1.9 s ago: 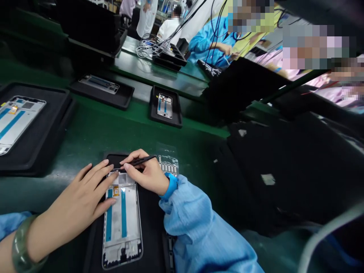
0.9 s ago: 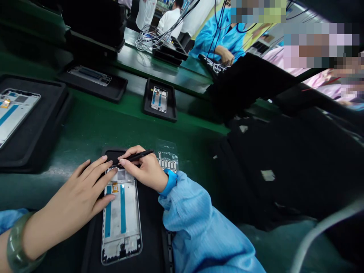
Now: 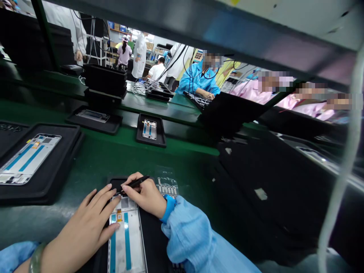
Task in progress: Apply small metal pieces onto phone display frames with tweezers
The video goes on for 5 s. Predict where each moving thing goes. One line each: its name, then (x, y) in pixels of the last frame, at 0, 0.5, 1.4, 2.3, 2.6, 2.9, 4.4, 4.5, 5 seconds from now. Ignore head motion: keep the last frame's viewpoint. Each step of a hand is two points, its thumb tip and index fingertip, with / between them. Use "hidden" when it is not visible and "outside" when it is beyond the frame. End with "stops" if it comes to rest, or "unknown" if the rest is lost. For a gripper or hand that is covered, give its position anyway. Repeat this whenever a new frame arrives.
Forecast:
right hand: (122, 187)/(124, 187) (123, 188)/(125, 186) (118, 187)/(120, 186) (121, 189)/(122, 189) (121, 189)/(121, 189) (117, 194)/(117, 192) (123, 185)/(123, 183) (123, 184)/(125, 181) (122, 186)/(124, 186)

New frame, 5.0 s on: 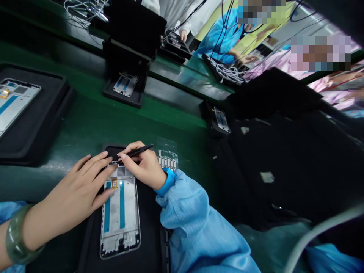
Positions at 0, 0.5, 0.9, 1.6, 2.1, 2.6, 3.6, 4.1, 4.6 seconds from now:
black tweezers: (135, 152) (131, 154) (131, 151) (134, 153) (134, 152) (136, 153) (143, 141) (181, 107) (203, 130)
black foam tray: (124, 212) (124, 212) (124, 212) (124, 212) (124, 212) (124, 212) (125, 209) (144, 113) (147, 85)
phone display frame with blue strips: (121, 209) (121, 209) (121, 209) (121, 209) (121, 209) (121, 209) (121, 207) (139, 111) (147, 79)
black foam tray: (125, 86) (125, 86) (125, 86) (125, 86) (125, 86) (125, 86) (125, 86) (100, 70) (106, 76)
phone display frame with blue strips: (125, 84) (125, 84) (125, 84) (125, 84) (125, 84) (125, 84) (125, 84) (99, 68) (103, 72)
left hand: (113, 188)/(118, 166) (113, 188)/(117, 167) (112, 189)/(117, 167) (112, 188)/(117, 166) (113, 188)/(117, 166) (112, 189)/(117, 167) (112, 183)/(115, 167) (101, 99)/(99, 87) (103, 97)/(103, 86)
right hand: (121, 155)/(123, 154) (117, 157)/(118, 156) (118, 154)/(120, 154) (122, 155)/(123, 155) (119, 154)/(122, 155) (121, 156)/(123, 155) (142, 142)/(142, 141) (175, 112)/(175, 115) (197, 126)/(186, 134)

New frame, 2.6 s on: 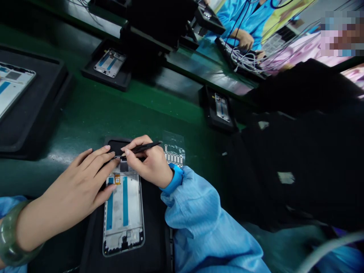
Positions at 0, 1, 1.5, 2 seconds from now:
black tweezers: (140, 148) (148, 135) (191, 98) (215, 124)
black foam tray: (127, 209) (129, 206) (150, 104) (156, 70)
phone display frame with blue strips: (123, 205) (124, 204) (144, 102) (156, 62)
black foam tray: (109, 66) (109, 66) (100, 53) (107, 60)
phone display frame with blue strips: (110, 63) (110, 63) (99, 51) (103, 55)
left hand: (115, 185)/(120, 162) (115, 179)/(118, 161) (102, 87)/(100, 74) (105, 85)/(105, 73)
right hand: (125, 151)/(126, 150) (147, 136)/(146, 135) (184, 103)/(184, 107) (209, 119)/(195, 127)

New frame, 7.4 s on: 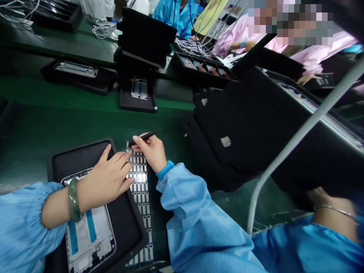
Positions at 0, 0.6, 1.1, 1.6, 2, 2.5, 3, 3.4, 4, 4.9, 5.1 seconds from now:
black tweezers: (144, 137) (144, 136) (148, 135) (151, 136) (153, 138) (150, 138) (136, 137) (96, 146) (92, 152) (93, 163) (94, 181)
small metal piece: (127, 144) (127, 144) hidden hidden hidden hidden (105, 145) (63, 169) (68, 169) stops
left hand: (132, 177)/(131, 166) (132, 176)/(132, 166) (131, 158)/(130, 147) (129, 150)/(131, 150) (129, 149)/(127, 152) (128, 149)/(130, 150) (107, 150)/(107, 157) (72, 170)/(72, 180) (67, 199)/(73, 183) stops
right hand: (132, 136)/(138, 139) (131, 135)/(136, 138) (137, 131)/(142, 135) (141, 131)/(145, 134) (141, 134)/(145, 136) (139, 134)/(144, 136) (124, 135)/(126, 132) (72, 153)/(84, 149) (70, 159)/(83, 158) (73, 172)/(75, 170) (74, 183)/(70, 183)

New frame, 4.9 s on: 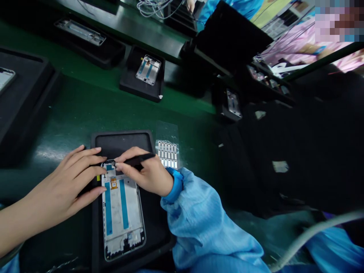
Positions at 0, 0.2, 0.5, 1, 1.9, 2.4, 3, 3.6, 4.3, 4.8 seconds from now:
black tweezers: (135, 160) (136, 180) (149, 145) (139, 150) (137, 150) (134, 153) (132, 151) (132, 157) (135, 152) (140, 141)
phone display frame with blue strips: (123, 207) (123, 207) (123, 207) (123, 207) (123, 207) (123, 207) (123, 207) (123, 207) (123, 207) (115, 207)
left hand: (101, 188)/(108, 174) (102, 188)/(107, 175) (103, 184)/(113, 169) (104, 181)/(116, 166) (104, 183)/(114, 167) (104, 184)/(115, 166) (104, 184)/(114, 165) (104, 184)/(114, 166) (102, 185)/(112, 165) (102, 165)/(103, 148)
right hand: (116, 166)/(116, 164) (116, 178)/(111, 177) (126, 148)/(128, 143) (120, 156)/(121, 151) (119, 155)/(121, 150) (114, 158)/(114, 155) (116, 155)/(116, 154) (117, 158)/(116, 158) (117, 157)/(118, 156) (141, 139)/(134, 130)

